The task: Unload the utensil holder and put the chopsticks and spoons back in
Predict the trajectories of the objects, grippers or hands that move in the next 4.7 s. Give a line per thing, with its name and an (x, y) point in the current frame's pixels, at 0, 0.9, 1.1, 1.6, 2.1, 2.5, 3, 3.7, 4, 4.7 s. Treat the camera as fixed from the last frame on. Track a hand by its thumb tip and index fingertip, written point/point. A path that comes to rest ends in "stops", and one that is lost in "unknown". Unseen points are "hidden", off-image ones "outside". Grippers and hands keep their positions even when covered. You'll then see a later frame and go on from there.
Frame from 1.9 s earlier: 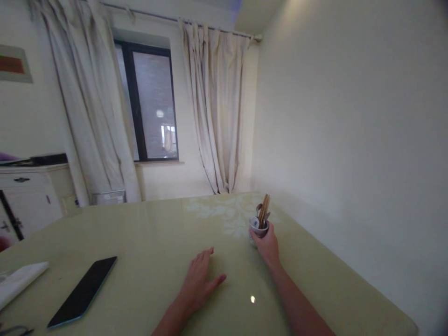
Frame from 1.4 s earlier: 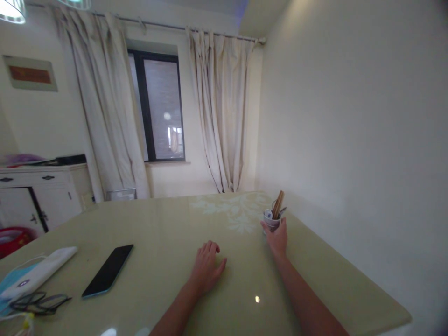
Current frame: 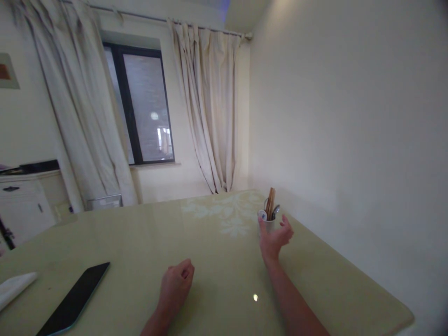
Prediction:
grey utensil holder: (267, 226) (226, 245) (213, 255) (208, 263) (210, 270) (213, 269) (216, 272) stops
bundle of wooden chopsticks: (270, 204) (227, 217) (211, 226) (205, 232) (216, 236) (219, 237) (226, 240) stops
small metal spoon: (265, 205) (223, 219) (206, 227) (197, 234) (209, 235) (212, 235) (219, 235) stops
larger metal spoon: (275, 212) (234, 223) (219, 230) (213, 235) (223, 241) (224, 249) (230, 252) stops
white ceramic spoon: (262, 216) (222, 233) (208, 245) (202, 254) (206, 256) (208, 255) (212, 257) stops
left hand: (191, 266)/(184, 279) (196, 271)/(194, 280) (200, 270)/(199, 269) (212, 278)/(207, 252) (215, 289)/(209, 247) (217, 285)/(211, 250) (220, 290)/(217, 252) stops
right hand: (261, 217)/(282, 215) (219, 246)/(228, 230) (205, 264)/(213, 239) (200, 278)/(205, 247) (222, 238)/(213, 234) (226, 232)/(216, 233) (228, 230)/(221, 234) (226, 230)/(220, 234) (230, 228)/(220, 233) (228, 227)/(223, 231)

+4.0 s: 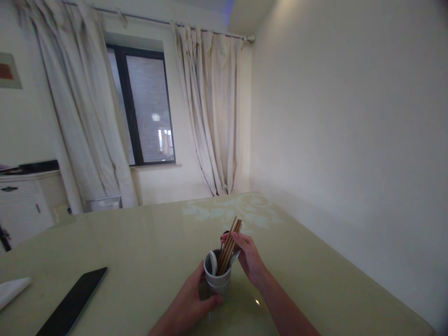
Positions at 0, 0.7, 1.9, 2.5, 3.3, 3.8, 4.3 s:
bundle of wooden chopsticks: (230, 245) (228, 246) (227, 247) (224, 246) (216, 239) (235, 216) (209, 248)
small metal spoon: (224, 238) (223, 239) (224, 240) (225, 237) (234, 244) stops
larger metal spoon: (235, 256) (235, 256) (236, 260) (237, 261) (240, 262) stops
white ceramic spoon: (213, 262) (212, 264) (212, 265) (214, 265) (227, 271) stops
left hand: (222, 298)/(218, 255) (223, 299)/(219, 255) (224, 299)/(220, 255) (226, 300)/(222, 257) (227, 303)/(225, 260) (228, 309)/(223, 260) (202, 265)/(202, 247)
right hand: (233, 231)/(223, 237) (232, 231)/(226, 235) (231, 233)/(226, 236) (230, 235)/(228, 232) (229, 202)/(234, 215) (258, 191)/(253, 200) (230, 227)/(225, 235)

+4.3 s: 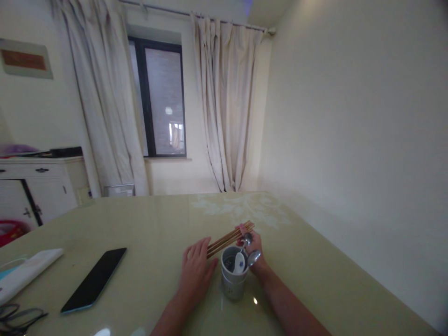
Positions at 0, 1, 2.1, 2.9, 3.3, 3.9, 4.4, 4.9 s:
bundle of wooden chopsticks: (227, 240) (215, 246) (211, 240) (208, 243) stops
small metal spoon: (246, 244) (246, 244) (242, 243) (240, 227) (227, 237) (192, 232) (196, 237) (202, 240)
larger metal spoon: (251, 260) (251, 260) (251, 260) (251, 260) (251, 260) (251, 260) (249, 261) (250, 242)
left hand: (211, 256)/(212, 240) (188, 255)/(198, 245) (190, 254)/(193, 244) (196, 256)/(196, 249) (204, 251)/(212, 238) (179, 243)/(187, 240) (182, 244)/(189, 244) (183, 246)/(189, 247)
right hand: (241, 223)/(235, 231) (237, 230)/(234, 231) (246, 229)/(239, 235) (258, 222)/(255, 225) (236, 229)/(234, 234) (256, 222)/(245, 236) (251, 260)/(254, 258) (271, 228)/(270, 227)

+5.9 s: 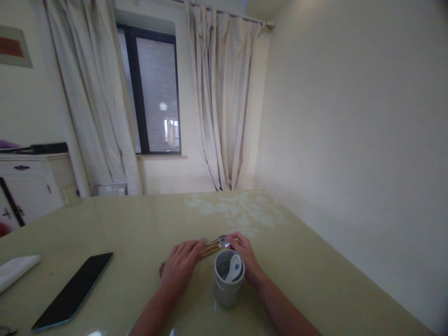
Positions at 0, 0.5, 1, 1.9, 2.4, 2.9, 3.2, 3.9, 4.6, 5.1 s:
larger metal spoon: (214, 244) (181, 240) (186, 245) (182, 251) stops
white ceramic spoon: (234, 268) (234, 268) (234, 269) (235, 256) (218, 251) (174, 240) (174, 247) (170, 247) stops
left hand: (195, 254)/(205, 242) (169, 245)/(174, 244) (174, 248)/(178, 245) (192, 254)/(191, 241) (204, 261)/(216, 254) (165, 244)/(169, 243) (163, 251)/(174, 247) (192, 259)/(194, 257) (196, 267)/(199, 267) (196, 267)/(200, 269)
right hand: (225, 235)/(227, 240) (232, 239)/(241, 246) (232, 259)/(235, 252) (242, 234)/(240, 238) (221, 242)/(221, 247) (239, 227)/(230, 236) (238, 227)/(230, 238) (238, 230)/(230, 240) (223, 250)/(226, 246) (223, 257)/(223, 256)

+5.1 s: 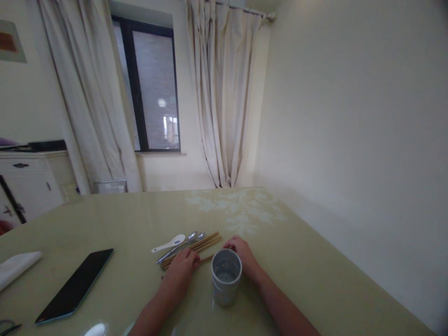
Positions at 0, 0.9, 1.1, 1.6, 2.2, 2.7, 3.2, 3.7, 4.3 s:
single wooden chopstick: (206, 259) (213, 238) (219, 232) (235, 236) (223, 244) stops
single wooden chopstick: hidden hidden hidden hidden (193, 259) (222, 211) (234, 237) (229, 246) (229, 244)
left hand: (196, 263)/(200, 264) (200, 249)/(207, 238) (205, 242)/(212, 232) (198, 248)/(202, 248) (200, 245)/(199, 248) (220, 216)/(219, 219) (197, 247)/(198, 248) (196, 253)/(197, 254) (222, 220)/(220, 225)
right hand: (222, 253)/(222, 252) (230, 229)/(224, 228) (233, 219)/(227, 220) (233, 206)/(236, 209) (221, 224)/(228, 237) (225, 202)/(223, 207) (233, 213)/(236, 224) (225, 225)/(232, 239) (229, 200)/(228, 209)

